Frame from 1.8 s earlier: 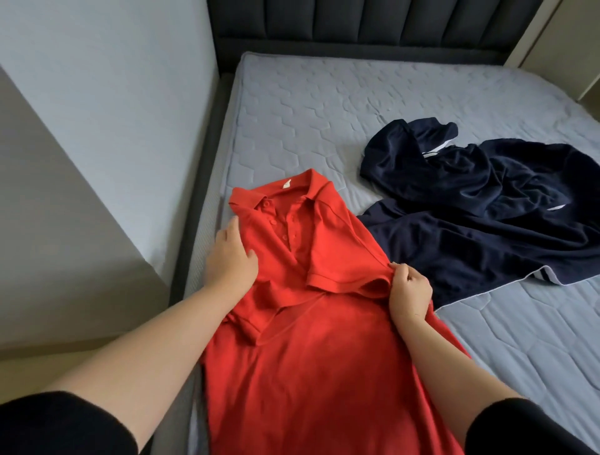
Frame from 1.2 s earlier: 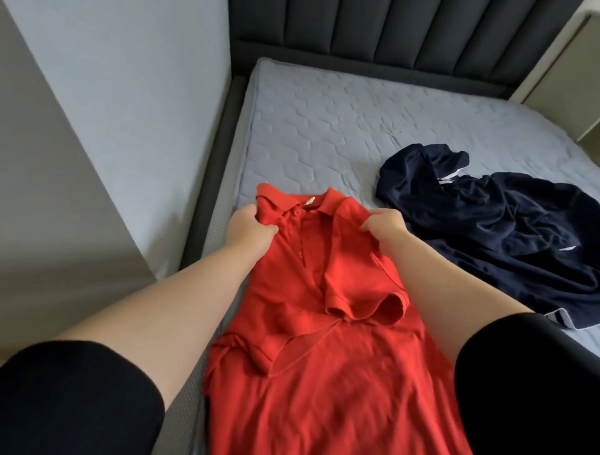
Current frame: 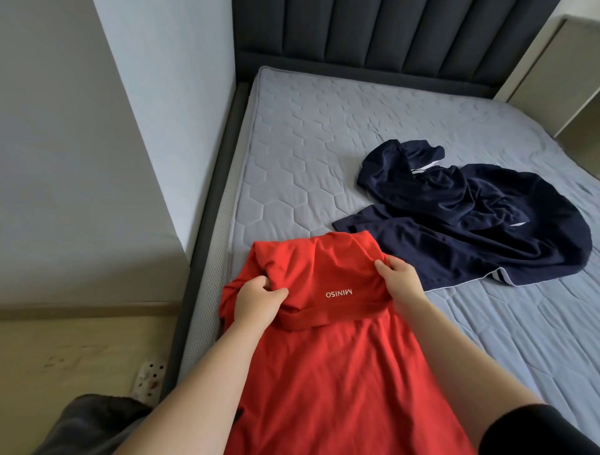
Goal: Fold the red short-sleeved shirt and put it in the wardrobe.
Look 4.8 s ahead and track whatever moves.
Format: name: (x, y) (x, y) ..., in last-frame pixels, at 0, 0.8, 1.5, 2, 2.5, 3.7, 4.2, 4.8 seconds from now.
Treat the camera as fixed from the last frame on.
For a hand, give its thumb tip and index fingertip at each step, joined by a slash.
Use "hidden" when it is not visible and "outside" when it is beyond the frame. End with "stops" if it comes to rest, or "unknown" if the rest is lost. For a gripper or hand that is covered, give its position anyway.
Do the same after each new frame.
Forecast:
red short-sleeved shirt: (328, 347) (330, 329) (329, 331) (330, 333) (332, 334) (316, 341) (316, 346) (314, 347)
left hand: (286, 288)/(278, 295) (253, 251)/(258, 260) (280, 262)/(269, 244) (267, 252)/(260, 253) (270, 250)/(258, 250) (243, 319)/(243, 309) (276, 426)/(270, 411) (219, 302)/(213, 321)
right hand: (374, 264)/(374, 275) (368, 224)/(366, 241) (351, 254)/(355, 240) (357, 225)/(359, 230) (343, 232)/(336, 224) (400, 268)/(395, 261) (407, 395)/(403, 377) (396, 276)/(397, 290)

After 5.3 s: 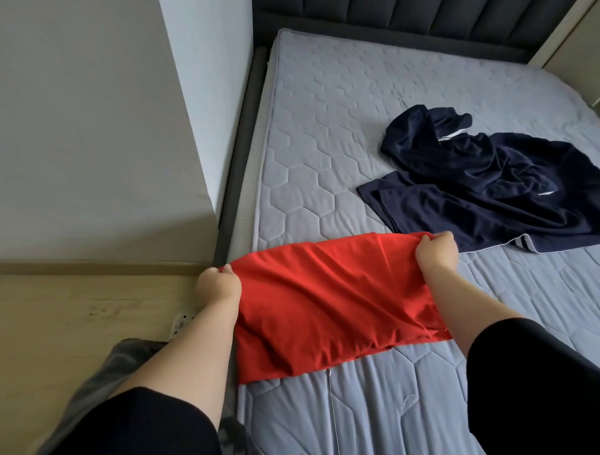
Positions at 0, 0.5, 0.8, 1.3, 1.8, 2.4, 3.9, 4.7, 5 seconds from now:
red short-sleeved shirt: (336, 302) (334, 303) (332, 305) (342, 298) (342, 298) (332, 302) (336, 305) (292, 301) (272, 301)
left hand: (221, 266)/(216, 277) (259, 283)/(263, 281) (267, 278)/(260, 280) (299, 339)/(310, 335) (325, 324)/(319, 289) (302, 321)/(292, 281) (292, 278)/(272, 286) (216, 289)/(209, 281) (192, 290)/(182, 283)
right hand: (428, 237)/(433, 239) (398, 230)/(396, 237) (387, 237)/(388, 225) (360, 292)/(363, 269) (352, 315)/(352, 285) (327, 289)/(326, 258) (342, 286)/(351, 260) (309, 261)/(305, 250) unknown

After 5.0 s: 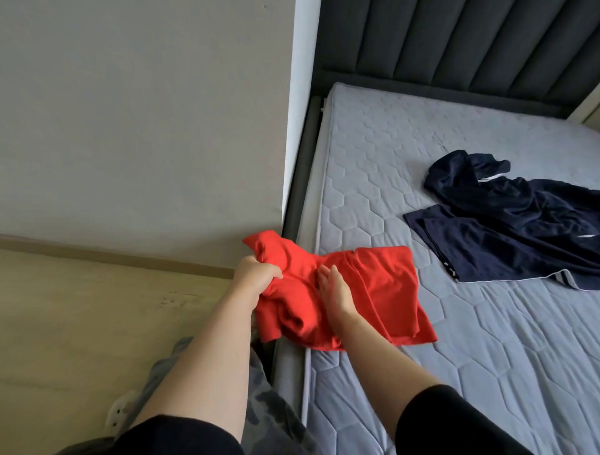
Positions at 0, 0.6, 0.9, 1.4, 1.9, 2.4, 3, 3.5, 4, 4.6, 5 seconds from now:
red short-sleeved shirt: (342, 291) (375, 295) (381, 292) (370, 296) (354, 317) (357, 324) (351, 321) (350, 321) (349, 321) (371, 296) (369, 299)
left hand: (280, 275)/(275, 268) (361, 305)/(355, 277) (372, 300)/(366, 266) (357, 290)/(341, 283) (331, 262)/(323, 274) (327, 270)/(324, 281) (311, 265)/(316, 271) (323, 252)/(322, 261) (323, 263)/(313, 271) (357, 286)/(354, 254) (357, 319)/(359, 288)

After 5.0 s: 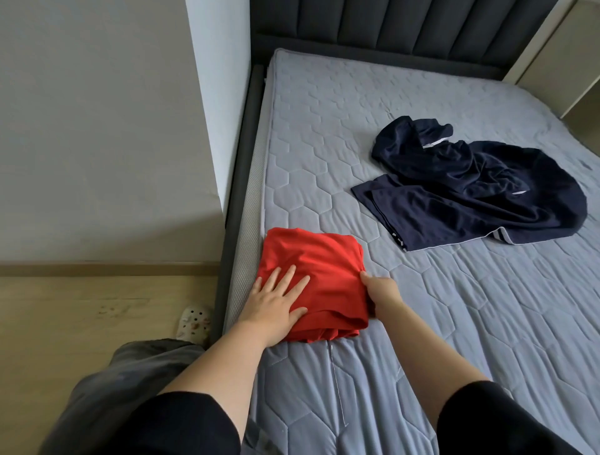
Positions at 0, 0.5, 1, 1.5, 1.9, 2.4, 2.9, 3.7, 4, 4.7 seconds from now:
red short-sleeved shirt: (317, 281) (308, 279) (316, 282) (311, 283) (301, 263) (99, 296) hidden hidden outside hidden
left hand: (305, 305)/(305, 271) (287, 262)/(280, 244) (310, 284)/(303, 250) (330, 307)/(329, 267) (309, 280)/(298, 243) (131, 185)/(82, 106) unknown
right hand: (360, 271)/(366, 288) (332, 245)/(331, 229) (336, 256)/(343, 245) (339, 277)/(330, 288) (322, 241)/(312, 250) (169, 175)/(163, 168) unknown

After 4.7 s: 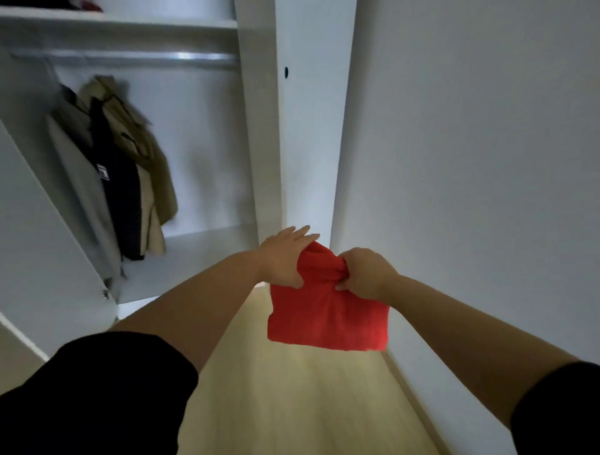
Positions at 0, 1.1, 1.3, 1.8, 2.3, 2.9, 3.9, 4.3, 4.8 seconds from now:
red short-sleeved shirt: (326, 305) (103, 7) outside outside (119, 1) (126, 3) outside outside hidden
left hand: (300, 285)/(314, 231) outside outside outside (111, 17)/(111, 14) (123, 19)/(120, 9) outside outside outside
right hand: (334, 285)/(335, 273) outside outside outside (136, 23)/(138, 13) (134, 24)/(139, 15) outside outside outside

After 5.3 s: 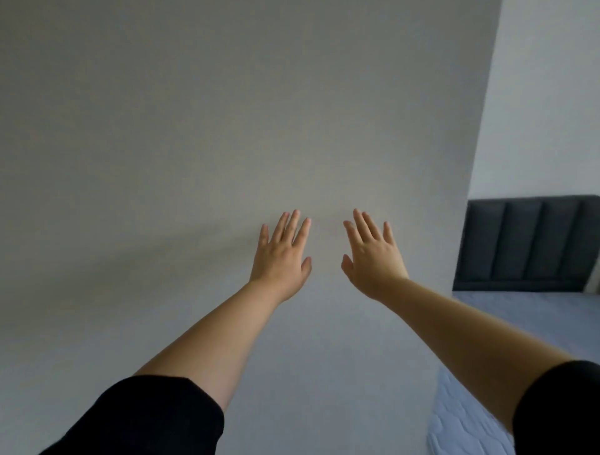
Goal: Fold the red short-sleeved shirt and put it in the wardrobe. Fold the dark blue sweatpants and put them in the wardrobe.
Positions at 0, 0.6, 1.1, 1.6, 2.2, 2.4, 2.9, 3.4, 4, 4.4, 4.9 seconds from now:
dark blue sweatpants: hidden (559, 433) (559, 433) (559, 433) outside outside outside outside outside outside outside
left hand: (311, 252)/(305, 212) (401, 289)/(397, 261) (412, 359)/(411, 338) (506, 423)/(505, 398) outside outside outside outside outside outside outside
right hand: (342, 250)/(347, 213) (423, 284)/(413, 261) (432, 356)/(429, 338) (527, 418)/(523, 395) outside outside outside outside (501, 448)/(501, 454) (504, 454)/(495, 445) outside

